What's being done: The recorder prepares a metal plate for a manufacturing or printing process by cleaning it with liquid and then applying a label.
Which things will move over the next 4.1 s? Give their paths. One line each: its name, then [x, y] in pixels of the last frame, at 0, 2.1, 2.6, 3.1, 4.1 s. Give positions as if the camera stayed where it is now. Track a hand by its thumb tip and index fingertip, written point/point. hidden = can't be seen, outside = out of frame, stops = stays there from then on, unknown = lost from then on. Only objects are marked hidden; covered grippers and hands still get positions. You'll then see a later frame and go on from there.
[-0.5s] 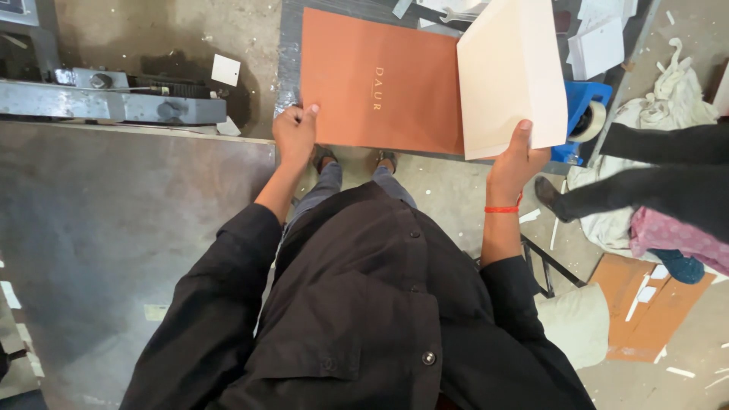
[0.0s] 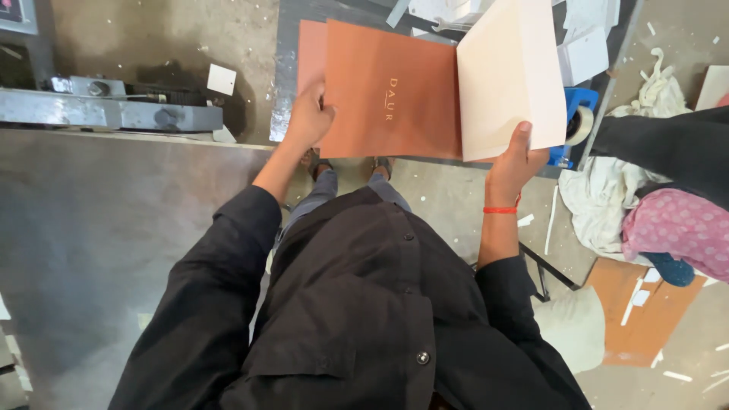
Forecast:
orange sheet with gold DAUR lettering: [442, 96] [332, 171] [446, 101] [441, 95] [429, 99]
left hand: [335, 99]/[338, 96] [148, 154]/[158, 148] [338, 129]/[341, 120] [336, 121]/[328, 107] [340, 159]/[338, 161]
right hand: [526, 122]/[528, 108] [372, 128]/[366, 113] [554, 126]/[524, 118] [465, 137]/[457, 131] [479, 124]/[475, 124]

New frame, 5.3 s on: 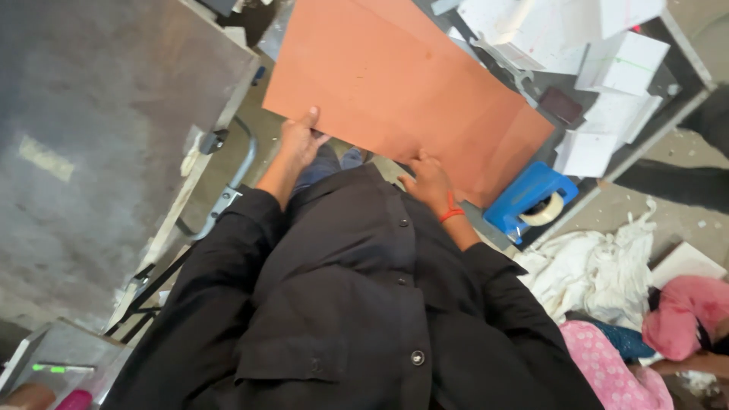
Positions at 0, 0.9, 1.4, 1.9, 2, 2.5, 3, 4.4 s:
left hand: [315, 107]/[318, 106] [314, 112]/[314, 112] [316, 113]/[317, 112] [316, 113]/[315, 112] [316, 113]/[316, 112] [311, 112]/[314, 115] stops
right hand: [399, 178]/[405, 160] [388, 175]/[397, 157] [386, 176]/[397, 156] stops

